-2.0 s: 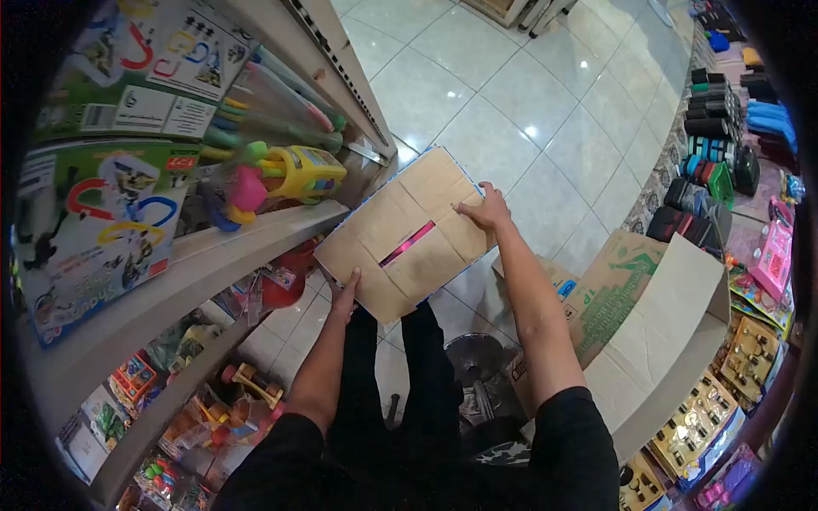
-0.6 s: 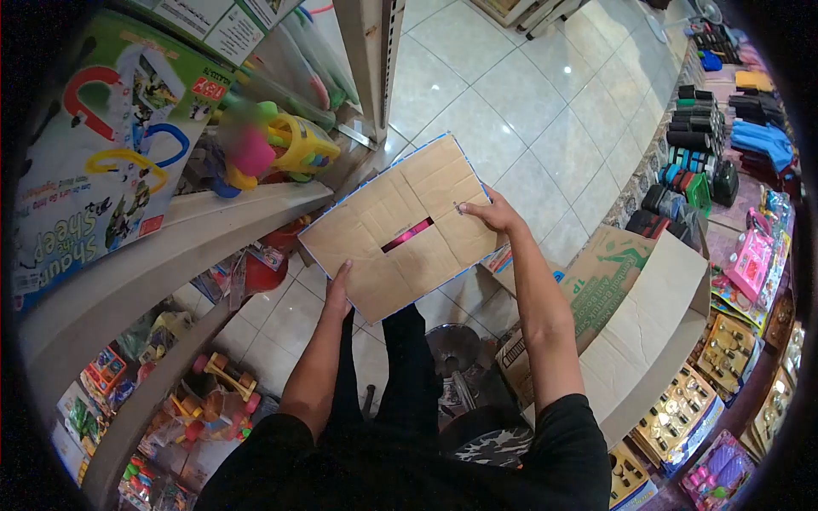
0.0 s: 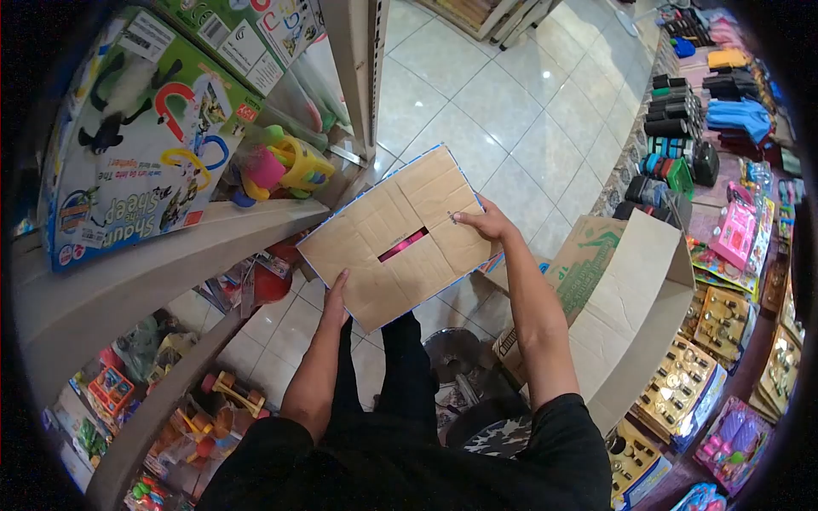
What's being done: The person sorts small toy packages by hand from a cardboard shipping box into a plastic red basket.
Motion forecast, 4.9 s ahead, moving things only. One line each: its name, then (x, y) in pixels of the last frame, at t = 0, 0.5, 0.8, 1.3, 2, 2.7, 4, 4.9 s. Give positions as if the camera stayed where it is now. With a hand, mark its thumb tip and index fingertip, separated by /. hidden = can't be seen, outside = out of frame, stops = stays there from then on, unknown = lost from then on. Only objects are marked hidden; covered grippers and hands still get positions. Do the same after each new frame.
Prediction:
cardboard shipping box with blue printed sides: (400, 239) (390, 284) (377, 328) (373, 420) outside outside (523, 499) (526, 509)
left hand: (346, 272)/(350, 267) (326, 297)/(330, 288) (311, 327)/(315, 315) (308, 395)/(314, 382) outside (578, 491)/(566, 479) (541, 493)/(561, 484) (522, 505)/(544, 498)
right hand: (455, 216)/(459, 196) (455, 287)/(469, 263) (441, 344)/(456, 319) (423, 454)/(442, 434) outside outside outside/(494, 509) outside

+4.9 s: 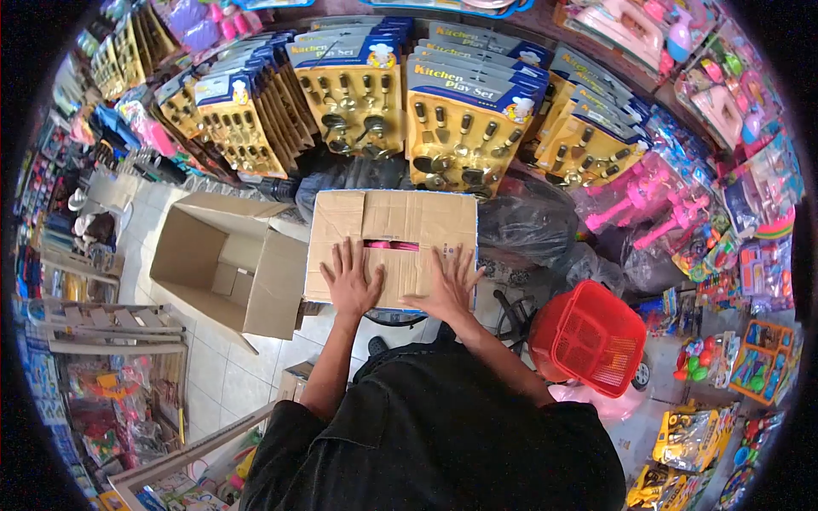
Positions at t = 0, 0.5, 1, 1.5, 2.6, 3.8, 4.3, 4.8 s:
cardboard shipping box with blue printed sides: (392, 249) (395, 248) (397, 248) (402, 252) (371, 250) (371, 253) (361, 270) (379, 265)
left hand: (380, 268)/(360, 241) (383, 266)/(355, 240) (381, 268)/(356, 241) (371, 261)/(357, 236) (278, 226)/(278, 212) (326, 278)/(304, 228) (289, 312)/(307, 282) (325, 296)/(321, 279)
right hand: (407, 300)/(440, 249) (418, 299)/(440, 249) (476, 284)/(482, 243) (520, 299)/(535, 268) (411, 279)/(440, 258) (404, 285)/(424, 274) (369, 341)/(392, 318) (382, 326)/(395, 311)

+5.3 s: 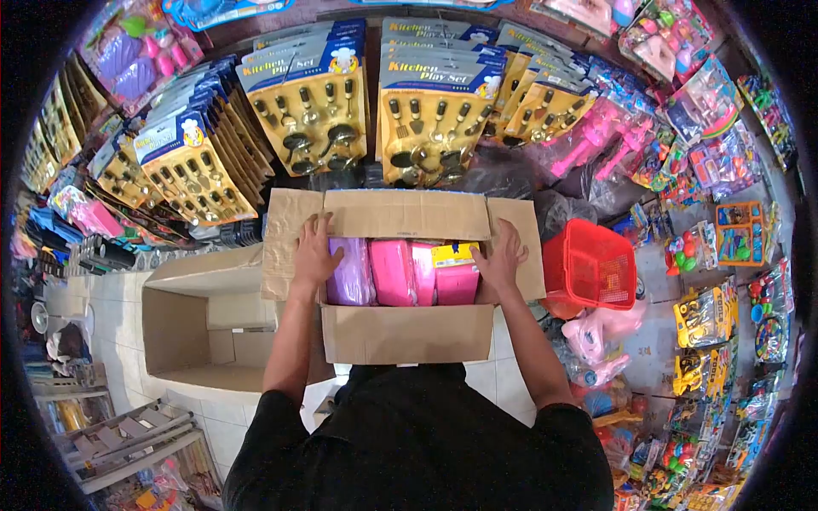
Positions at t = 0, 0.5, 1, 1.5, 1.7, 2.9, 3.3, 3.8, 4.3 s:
cardboard shipping box with blue printed sides: (406, 271) (405, 265) (402, 261) (400, 262) (401, 261) (401, 254) stops
pink toy phone package: (392, 271) (392, 271) (392, 271) (392, 271) (392, 271) (377, 279) (319, 309) (301, 331) (336, 314)
purple toy phone package: (350, 271) (350, 271) (350, 271) (350, 271) (350, 271) (350, 271) (350, 271) (351, 261) (390, 268)
left hand: (337, 248)/(326, 213) (332, 185)/(329, 182) (338, 197)/(320, 177) (341, 201)/(336, 181) (348, 197)/(337, 177) (377, 287)/(363, 266) (307, 315)/(304, 302) (290, 338)/(286, 328) (326, 321)/(313, 303)
right hand: (477, 248)/(500, 222) (478, 194)/(488, 191) (467, 206)/(484, 187) (464, 208)/(478, 187) (461, 208)/(478, 185) (406, 284)/(405, 267) (364, 282)/(373, 265) (354, 269)/(367, 247) (410, 275)/(409, 258)

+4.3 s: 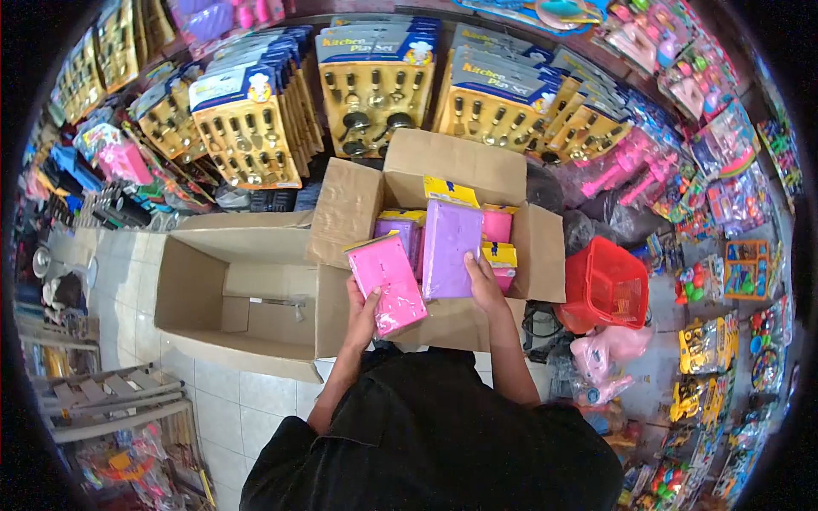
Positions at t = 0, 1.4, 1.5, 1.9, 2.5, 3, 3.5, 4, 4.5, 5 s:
pink toy phone package: (386, 284) (416, 258) (420, 259) (418, 256) (481, 278) (518, 335) (599, 375) (601, 361) (626, 303) (625, 282)
purple toy phone package: (451, 243) (457, 271) (461, 270) (455, 270) (520, 276) (553, 336) (631, 375) (630, 363) (643, 313) (647, 302)
left hand: (377, 287)/(364, 270) (439, 278)/(432, 261) (444, 279)/(437, 263) (441, 275)/(436, 262) (479, 274)/(488, 257) (525, 345)/(524, 330) (610, 381)/(604, 371) (611, 360)/(604, 350) (629, 294)/(626, 296) (632, 277)/(620, 262)
right hand: (467, 253)/(463, 240) (466, 287)/(471, 262) (470, 284)/(473, 263) (510, 259)/(513, 249) (497, 296)/(539, 269) (551, 352)/(548, 323) (621, 391)/(626, 373) (624, 372)/(626, 359) (641, 314)/(644, 310) (652, 303)/(656, 297)

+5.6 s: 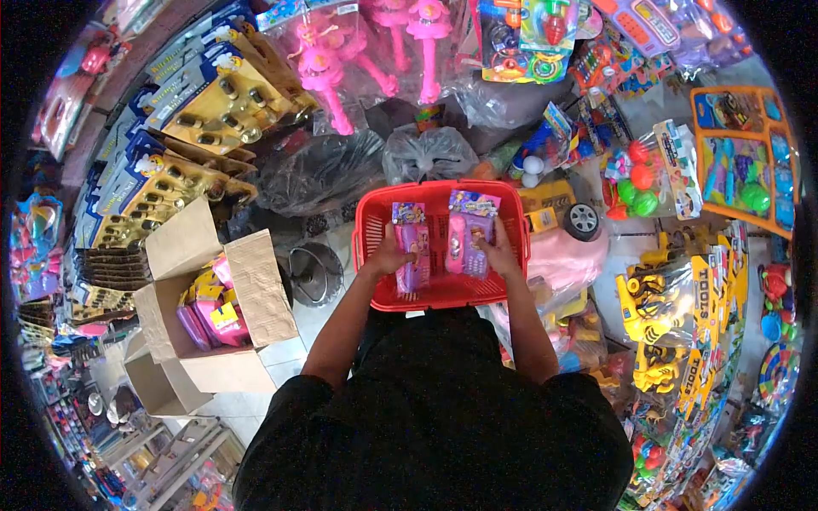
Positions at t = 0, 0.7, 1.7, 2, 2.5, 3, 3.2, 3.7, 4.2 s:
purple toy phone package: (470, 236) (440, 242) stops
left hand: (415, 255)/(400, 225) (403, 261)/(391, 231) (417, 278)/(410, 263) (396, 296)/(402, 294) (378, 390)/(377, 382) (368, 425)/(370, 421) (362, 433)/(366, 432) (213, 409)/(212, 400) (205, 352)/(206, 347)
right hand: (477, 236)/(489, 211) (444, 240)/(456, 224) (439, 245)/(446, 233) (417, 286)/(412, 276) (405, 357)/(410, 346) (365, 388)/(368, 373) (342, 407)/(343, 394) (222, 383)/(221, 376) (231, 342)/(213, 320)

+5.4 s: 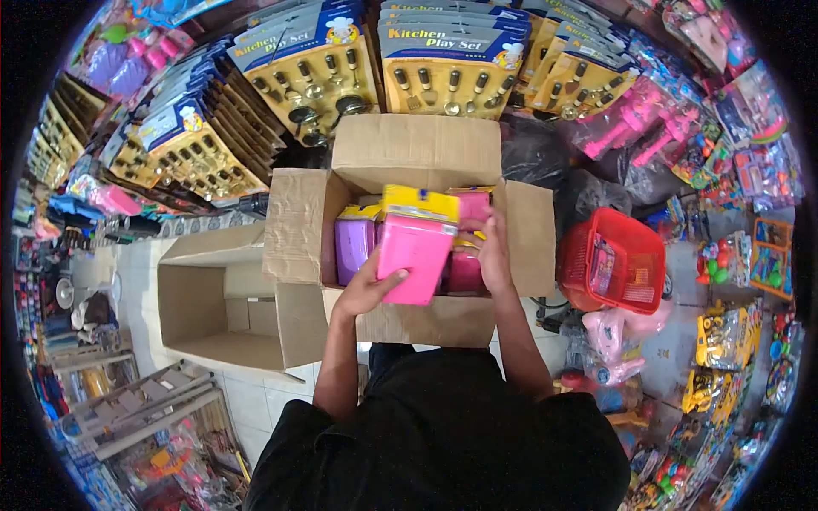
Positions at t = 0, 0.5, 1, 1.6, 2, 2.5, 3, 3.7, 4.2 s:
pink toy package with yellow header: (415, 249) (365, 260) (362, 257) (432, 274) (528, 347) (558, 358) (589, 321) (595, 282) (618, 262)
pink toy package with yellow header: hidden (413, 253) (422, 242) (518, 317) (584, 384) (604, 399) (633, 347) (637, 303) (651, 279)
left hand: (407, 273)/(401, 243) (330, 267)/(347, 257) (319, 262)/(345, 256) (402, 289)/(433, 282) (541, 370)/(546, 360) (586, 371)/(588, 373) (623, 322)/(620, 322) (624, 273)/(624, 281) (646, 257)/(641, 255)
right hand: (482, 223)/(482, 209) (418, 268)/(442, 246) (432, 253)/(440, 241) (553, 322)/(536, 306) (603, 392)/(599, 379) (607, 403)/(617, 394) (632, 353)/(640, 342) (631, 308)/(650, 299) (657, 279)/(652, 271)

